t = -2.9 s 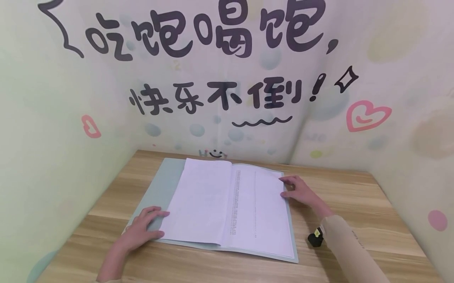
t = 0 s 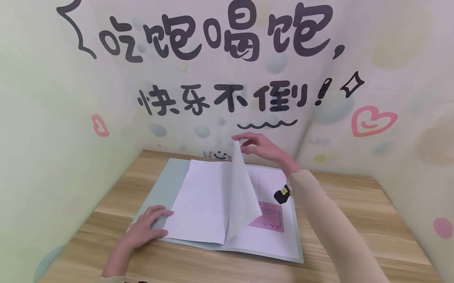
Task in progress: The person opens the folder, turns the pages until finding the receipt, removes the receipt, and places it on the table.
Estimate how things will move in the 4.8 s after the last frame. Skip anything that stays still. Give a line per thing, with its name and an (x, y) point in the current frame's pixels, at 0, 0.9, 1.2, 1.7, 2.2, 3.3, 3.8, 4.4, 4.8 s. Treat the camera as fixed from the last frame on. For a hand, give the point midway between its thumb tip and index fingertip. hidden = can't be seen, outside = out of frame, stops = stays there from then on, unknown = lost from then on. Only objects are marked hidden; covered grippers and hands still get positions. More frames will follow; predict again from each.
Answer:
white printed page: (242, 197) (208, 201) (203, 203) (200, 203) (199, 204) (201, 204) stops
right hand: (236, 144) (197, 156) (193, 164) (191, 174) (191, 179) (190, 185) (191, 185) (211, 180) (247, 182)

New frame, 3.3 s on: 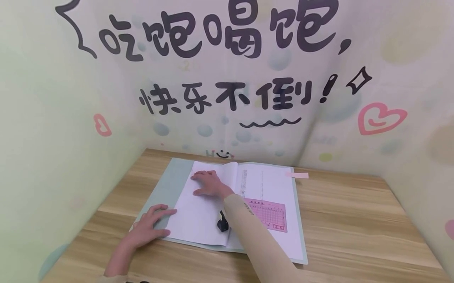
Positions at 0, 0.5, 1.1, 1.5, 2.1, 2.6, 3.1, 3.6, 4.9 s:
right hand: (192, 185) (193, 185) (213, 179) (249, 182) (282, 202) (282, 212) (281, 217) (280, 217) (283, 210)

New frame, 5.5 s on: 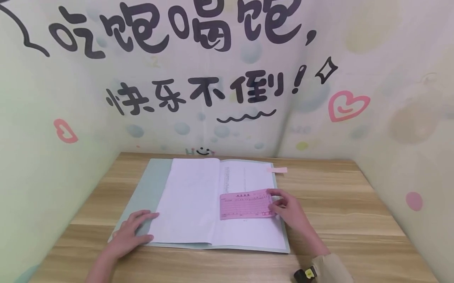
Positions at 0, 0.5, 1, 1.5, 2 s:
pink receipt: (246, 204) (262, 201) (282, 197) (301, 196) (310, 196)
right hand: (268, 198) (282, 195) (302, 190) (318, 191) (328, 193)

